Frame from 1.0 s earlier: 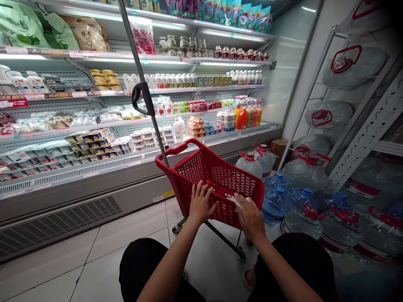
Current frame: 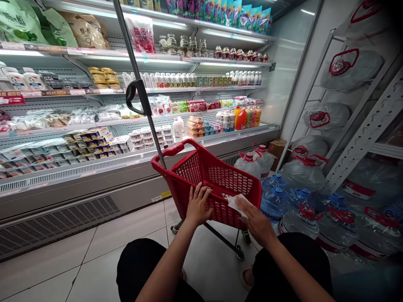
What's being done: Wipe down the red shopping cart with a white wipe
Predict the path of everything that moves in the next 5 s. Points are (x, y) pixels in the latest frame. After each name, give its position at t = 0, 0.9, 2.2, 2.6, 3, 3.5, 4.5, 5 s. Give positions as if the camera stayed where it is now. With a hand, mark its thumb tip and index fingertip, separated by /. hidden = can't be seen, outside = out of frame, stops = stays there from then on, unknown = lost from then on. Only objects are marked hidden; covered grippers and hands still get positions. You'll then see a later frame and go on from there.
white wipe: (236, 204) (242, 208) (248, 201) (245, 201) (253, 189) (240, 211) (236, 210) (228, 210)
left hand: (210, 207)/(213, 190) (215, 196)/(216, 190) (241, 192)/(241, 189) (219, 191)/(222, 186) (214, 197)/(220, 188) (204, 196)/(212, 187) (205, 191)/(213, 186) (209, 188)/(207, 175)
right hand: (244, 216)/(239, 201) (247, 219)/(239, 204) (249, 213)/(243, 199) (247, 212)/(239, 198) (255, 197)/(245, 189) (238, 228)/(231, 211) (240, 219)/(230, 204) (230, 223)/(221, 205)

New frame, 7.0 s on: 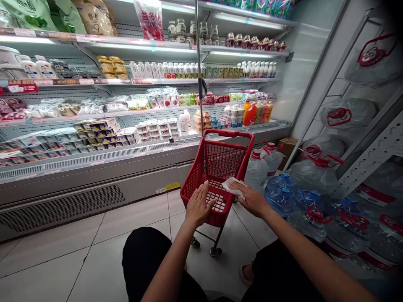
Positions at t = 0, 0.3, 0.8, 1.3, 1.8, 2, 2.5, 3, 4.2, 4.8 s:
red shopping cart: (216, 179) (221, 178) (226, 178) (228, 177) (229, 177) (229, 177) (229, 179) (227, 182) (228, 178) (227, 178)
white wipe: (232, 186) (216, 210) (241, 183) (235, 189) (229, 189) (256, 173) (238, 187) (245, 187) (223, 194) (232, 192)
left hand: (215, 200)/(209, 182) (209, 193)/(203, 179) (209, 195)/(202, 180) (218, 199)/(210, 181) (227, 201)/(220, 181) (223, 199)/(217, 181) (238, 198)/(229, 178) (244, 205)/(239, 186) (217, 206)/(214, 186) (225, 210)/(216, 188)
right hand: (239, 197)/(228, 186) (226, 223)/(210, 208) (241, 193)/(232, 181) (241, 200)/(231, 186) (236, 200)/(227, 186) (257, 184)/(249, 171) (243, 197)/(233, 183) (249, 198)/(239, 183) (233, 208)/(223, 192) (238, 205)/(229, 189)

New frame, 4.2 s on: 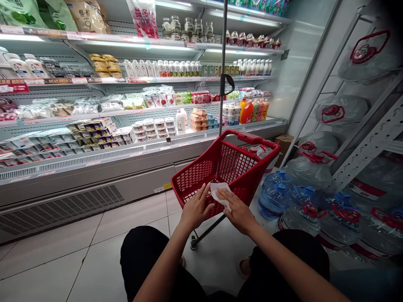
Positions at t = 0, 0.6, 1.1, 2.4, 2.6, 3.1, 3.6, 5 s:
red shopping cart: (224, 176) (222, 177) (218, 173) (210, 173) (212, 172) (212, 171) (213, 171) (209, 172)
white wipe: (220, 192) (228, 190) (237, 174) (225, 185) (230, 183) (239, 182) (244, 184) (244, 193)
left hand: (213, 204)/(210, 184) (222, 208)/(212, 186) (210, 207)/(207, 186) (213, 210)/(210, 183) (207, 207)/(203, 182) (217, 211)/(217, 188) (211, 206)/(214, 185) (225, 204)/(229, 183)
right hand: (229, 205)/(219, 190) (235, 203)/(225, 187) (240, 185)/(234, 170) (228, 196)/(219, 184) (228, 196)/(220, 184) (240, 194)/(233, 179) (248, 195)/(243, 180) (245, 204)/(236, 190)

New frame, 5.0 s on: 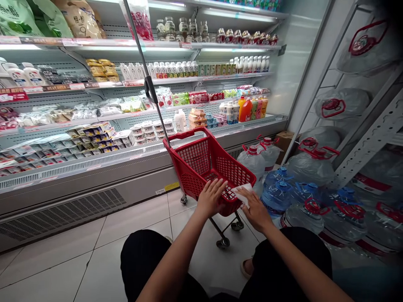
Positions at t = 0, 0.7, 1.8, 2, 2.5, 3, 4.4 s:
red shopping cart: (208, 173) (209, 172) (213, 176) (215, 177) (217, 176) (216, 178) (216, 173)
white wipe: (243, 193) (245, 194) (241, 191) (256, 189) (223, 186) (229, 183) hidden
left hand: (224, 205)/(227, 183) (231, 199)/(234, 179) (210, 193)/(218, 176) (204, 188)/(210, 174) (215, 191)/(220, 171) (202, 188)/(202, 174) (218, 186)/(222, 175)
right hand: (244, 204)/(235, 190) (233, 200)/(236, 183) (241, 199)/(237, 182) (248, 194)/(247, 180) (220, 186)/(214, 175) (227, 186)/(222, 175) unknown

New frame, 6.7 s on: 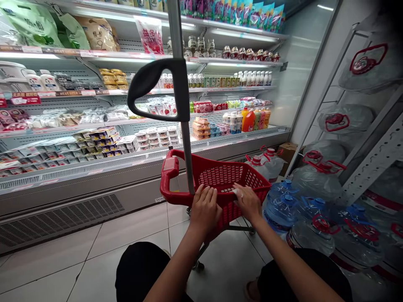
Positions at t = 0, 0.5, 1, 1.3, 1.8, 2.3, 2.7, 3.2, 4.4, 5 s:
red shopping cart: (214, 189) (203, 186) (201, 185) (201, 186) (209, 187) (213, 187) (217, 186) (215, 187) (215, 185) (226, 183)
white wipe: (237, 193) (252, 196) (212, 192) (251, 196) (217, 200) (265, 202) (233, 206) (261, 212) (244, 214) (257, 211)
left hand: (218, 204)/(219, 190) (208, 207)/(209, 186) (205, 207)/(206, 185) (205, 207)/(207, 185) (214, 211)/(217, 190) (212, 211)/(215, 188) (218, 213)/(221, 190) (218, 213)/(222, 190) (227, 208)/(221, 192) (238, 214)/(228, 194)
right hand: (237, 191)/(231, 185) (251, 191)/(246, 185) (216, 194)/(210, 185) (254, 192)/(248, 190) (218, 197)/(214, 191) (273, 196)/(265, 203) (232, 212)/(230, 196) (260, 227)/(255, 210) (250, 228)/(241, 212) (262, 221)/(251, 205)

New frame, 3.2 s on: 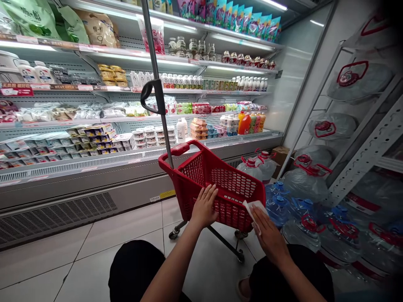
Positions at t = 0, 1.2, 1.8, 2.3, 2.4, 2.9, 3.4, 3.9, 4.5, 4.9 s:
red shopping cart: (212, 186) (211, 184) (222, 183) (222, 183) (222, 183) (219, 186) stops
white wipe: (255, 211) (239, 212) (251, 210) (237, 217) (234, 218) (249, 218) (217, 231) (233, 195) (222, 205) (221, 198)
left hand: (214, 211)/(219, 189) (223, 206)/(218, 192) (233, 212)/(224, 193) (230, 207)/(219, 192) (228, 206)/(215, 192) (213, 207)/(208, 192) (207, 206)/(198, 194) (207, 202)/(202, 188) (212, 210)/(209, 196) (216, 216)/(209, 197)
right hand: (254, 225)/(250, 208) (244, 225)/(236, 210) (255, 219)/(245, 204) (234, 233)/(226, 215) (232, 237)/(222, 218) (251, 229)/(240, 213) (238, 245)/(214, 235) (237, 209)/(228, 195) (230, 218)/(221, 204) (226, 213)/(217, 199)

